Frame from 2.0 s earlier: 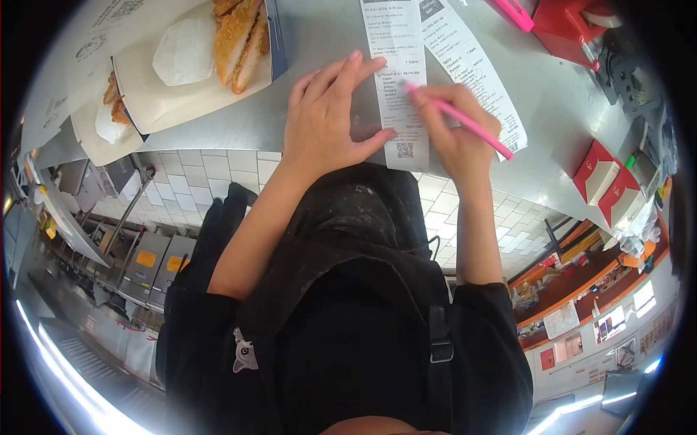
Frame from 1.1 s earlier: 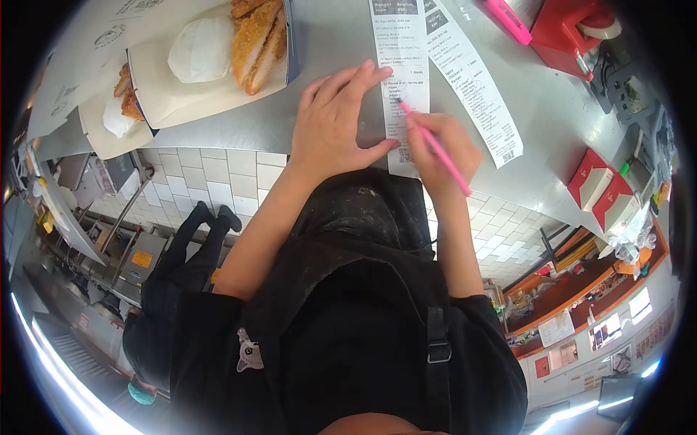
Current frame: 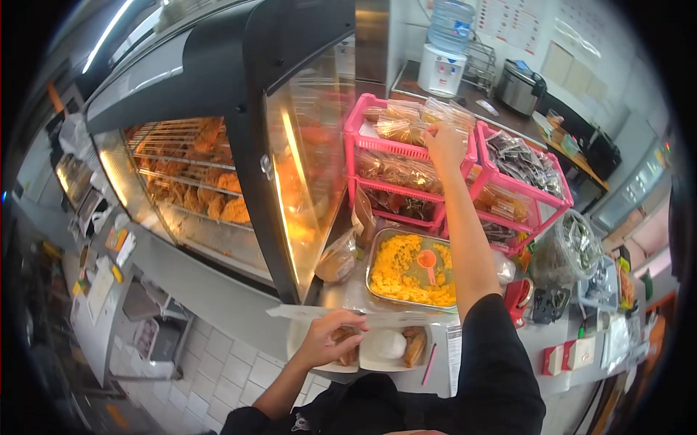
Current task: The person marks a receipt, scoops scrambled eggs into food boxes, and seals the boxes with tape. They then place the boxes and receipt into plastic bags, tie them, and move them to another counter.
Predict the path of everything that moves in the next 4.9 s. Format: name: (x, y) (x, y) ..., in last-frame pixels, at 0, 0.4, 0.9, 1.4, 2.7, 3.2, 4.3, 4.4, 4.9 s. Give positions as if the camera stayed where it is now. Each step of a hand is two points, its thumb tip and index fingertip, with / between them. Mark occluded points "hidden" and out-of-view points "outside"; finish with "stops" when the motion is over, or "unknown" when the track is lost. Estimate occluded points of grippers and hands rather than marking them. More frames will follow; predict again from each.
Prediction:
orange plastic scoop: (427, 261) (427, 261) (427, 261) (427, 261) (399, 264) (416, 259) (445, 269) (455, 267) (426, 336)
brown sauce packet: (436, 117) (442, 118) (431, 123) (439, 365) (298, 348) stops
brown sauce packet: (442, 117) (450, 121) (439, 122) (445, 360) (366, 337) stops
left hand: (362, 337)/(364, 320) (329, 339)/(332, 324) (324, 333)/(326, 318) (316, 337)/(319, 323) (371, 280)/(367, 284) (373, 278)/(371, 283) (386, 271)/(380, 260) (395, 286)/(390, 276) (382, 359)/(393, 339)
right hand: (419, 131)/(433, 128) (444, 110)/(445, 108) (425, 131)/(431, 131) (429, 341)/(427, 337) (408, 277)/(406, 273) (435, 264)/(427, 263) (462, 272)/(456, 273) (471, 276)/(465, 275) (431, 353)/(429, 350)

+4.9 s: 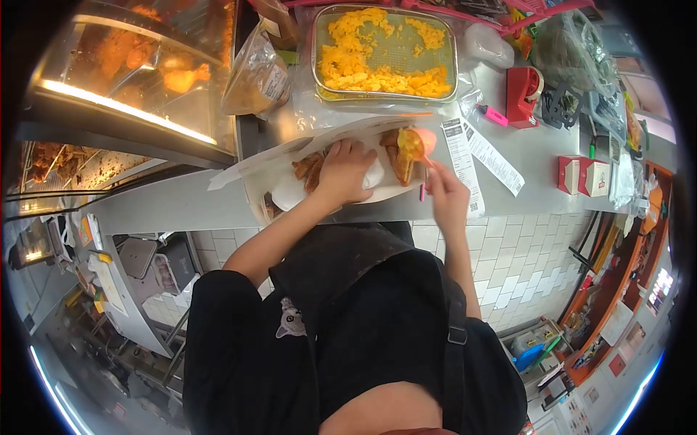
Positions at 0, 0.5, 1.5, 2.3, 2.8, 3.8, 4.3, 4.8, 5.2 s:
orange plastic scoop: (417, 144) (429, 143) (413, 64) (376, 66) (428, 51) (376, 48) (378, 51) (392, 44) (390, 28)
left hand: (369, 183)/(374, 153) (362, 185)/(358, 161) (358, 205)/(362, 181) (353, 205)/(361, 179) (352, 204)/(361, 178) (353, 204)/(359, 178) (352, 205)/(359, 177) (351, 206)/(357, 187) (313, 210)/(308, 199)
right hand: (430, 168)/(426, 162) (442, 166)/(439, 156) (435, 80)/(426, 74) (391, 64)/(386, 61) (430, 66)/(432, 63) (396, 44)/(383, 45) (383, 51)/(379, 46) (409, 43)/(400, 44) (406, 27)/(405, 33)

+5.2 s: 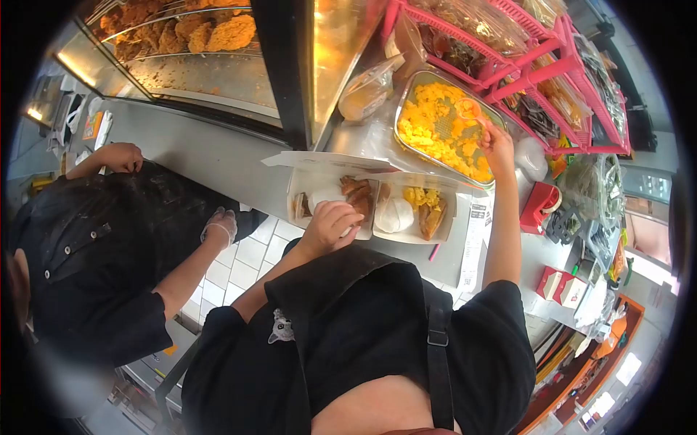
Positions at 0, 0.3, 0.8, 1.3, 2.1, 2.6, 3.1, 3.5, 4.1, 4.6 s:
orange plastic scoop: (468, 111) (450, 140) (360, 188) (352, 197) (453, 129) stops
white wrapped rice ball: (325, 198) (325, 198) (316, 188) stops
left hand: (354, 226)/(359, 215) (318, 217)/(288, 192) (315, 202)/(301, 171) (309, 202)/(297, 175) (324, 208)/(320, 206) (429, 250)/(423, 243) (482, 276)/(481, 266) (437, 300)/(433, 290) (357, 277)/(351, 261) (378, 223)/(367, 224)
right hand: (489, 120)/(486, 124) (476, 154)/(462, 160) (368, 211)/(362, 203) (356, 228)/(347, 217) (533, 194)/(537, 184) (611, 199)/(608, 196) (613, 175)/(612, 177) (615, 209)/(614, 200) (384, 248)/(382, 236) (453, 237)/(457, 240)

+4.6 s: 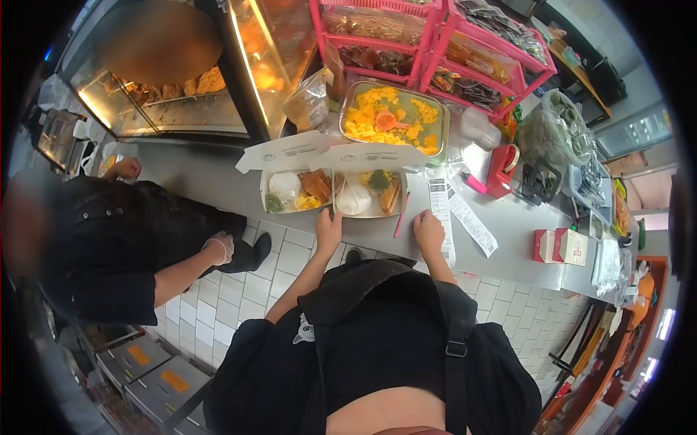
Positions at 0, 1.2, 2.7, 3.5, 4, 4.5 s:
orange takeaway food box: (368, 192) (368, 192) (388, 214) (392, 207) stops
strip of clear tape: hidden hidden hidden hidden (493, 233) (395, 254)
left hand: (340, 208)/(332, 213) (345, 211)/(338, 207) (370, 236)/(379, 213) (475, 231)/(475, 227) (499, 202)/(497, 204) (400, 214)/(398, 193)
right hand: (416, 212)/(423, 216) (442, 204)/(441, 198) (402, 232)/(395, 211) (517, 183)/(521, 181) (495, 230)/(491, 231) (402, 259)/(396, 258)

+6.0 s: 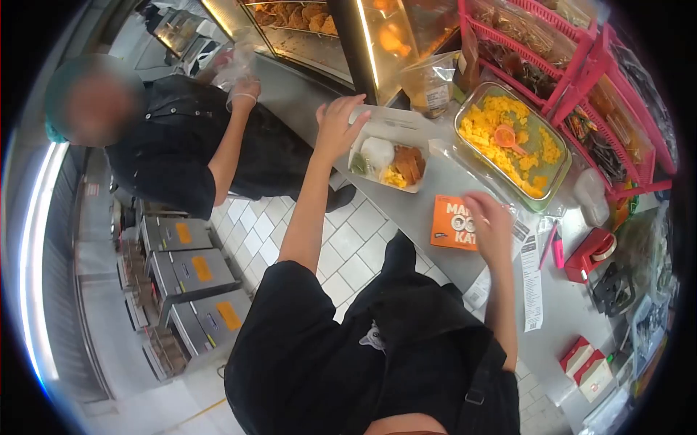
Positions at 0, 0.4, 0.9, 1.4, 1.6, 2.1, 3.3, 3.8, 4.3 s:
orange takeaway food box: (388, 161) (390, 164) (393, 168) (369, 155) (372, 156) (387, 170) (386, 160) (389, 160) (394, 163)
clear packet of green seaweed: (359, 165) (359, 165) (358, 169) (379, 148) (346, 137) hidden hidden hidden hidden
left hand: (369, 113)/(362, 96) (358, 109)/(363, 105) (356, 180)/(358, 174) (371, 161)/(378, 156) (340, 126)/(341, 117) (354, 149)/(356, 143) (361, 168)/(370, 154) (371, 183)/(379, 177) (576, 281)/(575, 283)
right hand: (470, 199)/(472, 191) (416, 184)/(423, 182) (417, 172)/(431, 175) (418, 135)/(426, 124) (393, 121)/(398, 103) (408, 160)/(429, 154) (392, 179)/(389, 158) (391, 194)/(392, 178) (595, 270)/(600, 267)

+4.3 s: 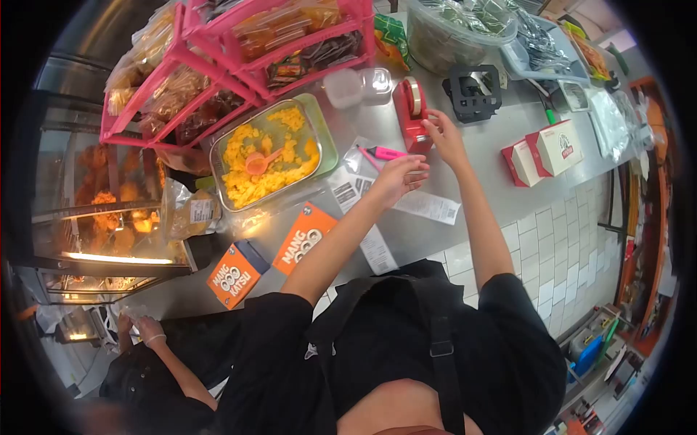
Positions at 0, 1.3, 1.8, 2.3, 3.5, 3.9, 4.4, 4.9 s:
left hand: (416, 157)/(422, 155) (409, 112)/(409, 107) (407, 103)/(408, 99) (411, 103)/(410, 101) (405, 110)/(406, 106) (393, 110)/(399, 104) (397, 112)/(407, 107) (401, 111)/(406, 106)
right hand: (425, 119)/(427, 109) (433, 106)/(425, 105) (427, 108)/(423, 104) (427, 110)/(425, 102) (428, 113)/(423, 107) (434, 117)/(425, 111) (428, 117)/(422, 107) (434, 112)/(441, 98)

